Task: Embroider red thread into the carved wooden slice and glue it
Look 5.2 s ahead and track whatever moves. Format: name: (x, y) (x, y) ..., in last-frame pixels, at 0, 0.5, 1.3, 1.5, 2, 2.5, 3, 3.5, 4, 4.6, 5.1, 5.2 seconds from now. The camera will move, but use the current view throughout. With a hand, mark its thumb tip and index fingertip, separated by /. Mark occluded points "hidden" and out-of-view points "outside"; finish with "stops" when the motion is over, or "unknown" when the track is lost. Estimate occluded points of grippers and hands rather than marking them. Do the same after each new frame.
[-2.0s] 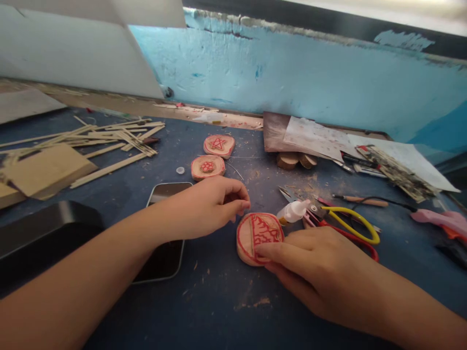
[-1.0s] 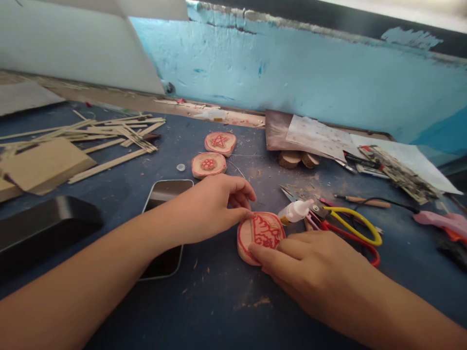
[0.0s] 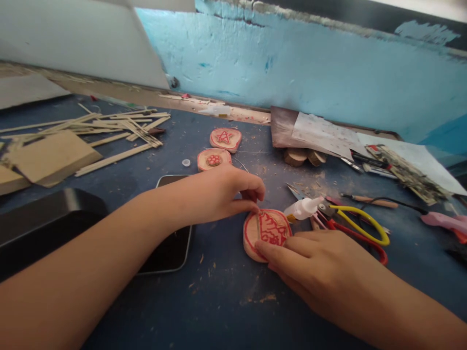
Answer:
thin wooden sliver: (259, 227) (259, 226) (259, 225) (259, 225) (259, 225) (261, 227) (339, 232) (385, 213) (372, 219) (357, 212) (350, 212) (349, 212)
red and yellow handled scissors: (344, 221) (344, 221) (344, 221) (344, 221) (344, 221) (344, 221) (340, 222) (341, 247) (344, 297) (340, 283) (339, 286) (344, 293)
left hand: (255, 208)/(260, 206) (255, 204)/(257, 212) (245, 209)/(252, 223) (244, 208)/(252, 224) (236, 209)/(238, 221) (249, 209)/(251, 227) (300, 216)/(313, 232) (331, 223)/(340, 229) (319, 226)/(322, 237) (313, 230)/(311, 237) (315, 223)/(309, 230) (306, 222)/(310, 233)
right hand: (278, 262)/(256, 250) (278, 263)/(264, 259) (280, 264)/(250, 240) (280, 264)/(251, 242) (280, 264)/(252, 247) (349, 227)/(338, 228) (356, 235)/(339, 206) unknown

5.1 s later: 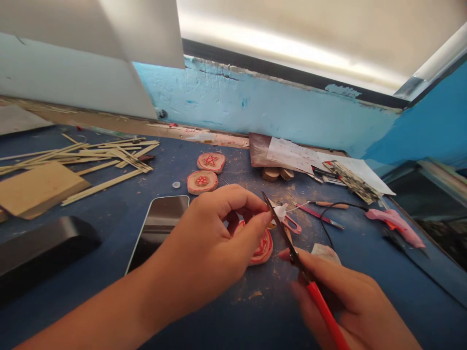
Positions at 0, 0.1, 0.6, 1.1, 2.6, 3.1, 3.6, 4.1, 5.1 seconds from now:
thin wooden sliver: (292, 209) (291, 209) (288, 211) (288, 212) hidden hidden (245, 238) (241, 238) (243, 245)
red and yellow handled scissors: (299, 264) (300, 266) (295, 264) (294, 261) (320, 218) stops
left hand: (273, 218)/(272, 224) (268, 218)/(272, 226) (260, 219)/(266, 231) (263, 223)/(272, 234) (220, 192)/(221, 196) (232, 195)/(231, 199) (238, 209)/(233, 220) (235, 224)/(236, 227) (238, 233)/(240, 238)
right hand: (297, 292)/(275, 270) (297, 286)/(273, 273) (289, 280)/(267, 276) (284, 273)/(258, 251) unknown

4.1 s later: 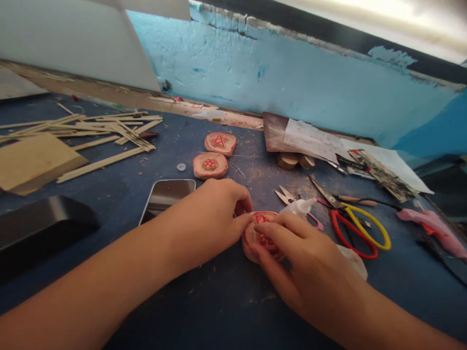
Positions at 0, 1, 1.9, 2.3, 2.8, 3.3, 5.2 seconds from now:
left hand: (248, 217)/(249, 220) (251, 226)/(253, 232) (249, 223)/(251, 227) (250, 229)/(254, 235) (249, 234)/(259, 239) (254, 235)/(263, 246) (256, 222)/(269, 231)
right hand: (261, 242)/(254, 244) (279, 266)/(257, 259) (289, 268)/(257, 260) (292, 270)/(257, 255) (292, 270)/(262, 261) (287, 281)/(257, 257) (300, 267)/(255, 244)

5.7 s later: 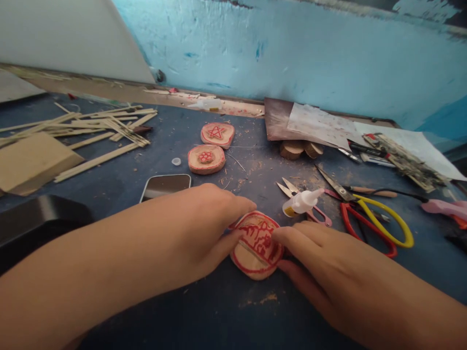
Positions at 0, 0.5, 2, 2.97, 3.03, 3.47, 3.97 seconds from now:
right hand: (293, 260)/(279, 265) (337, 226)/(344, 214) (301, 204)/(296, 283) (299, 210)/(301, 285) (296, 210)/(298, 282) (300, 218)/(312, 299) (321, 263)/(310, 272)

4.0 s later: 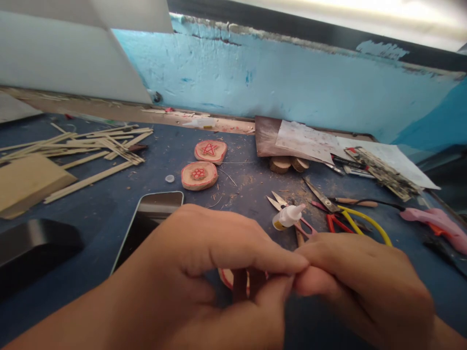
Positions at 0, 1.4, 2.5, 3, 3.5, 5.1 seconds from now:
wooden slice with red picture: (235, 279) (235, 279) (235, 279) (235, 279) (247, 267) (244, 242)
small glue bottle with yellow label: (287, 218) (287, 218) (287, 218) (287, 218) (287, 218) (300, 239)
right hand: (295, 278)/(290, 286) (297, 267)/(300, 268) (278, 244)/(289, 276) (283, 242)/(276, 272) (356, 178)/(348, 184) (303, 254)/(290, 226)

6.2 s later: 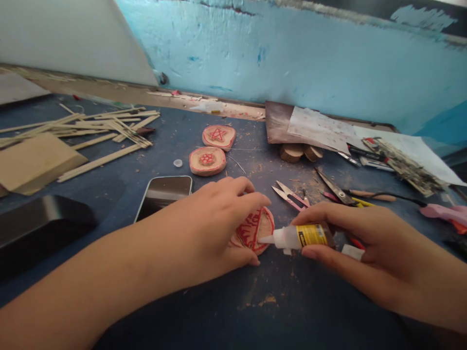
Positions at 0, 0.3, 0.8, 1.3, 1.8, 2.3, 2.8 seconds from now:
left hand: (253, 251)/(266, 217) (253, 253)/(263, 239) (253, 250)/(267, 232) stops
right hand: (304, 252)/(294, 237) (304, 249)/(295, 238) (303, 247)/(294, 235) (304, 248)/(293, 229) (307, 245)/(294, 229) (309, 241)/(294, 225) (306, 240)/(292, 220)

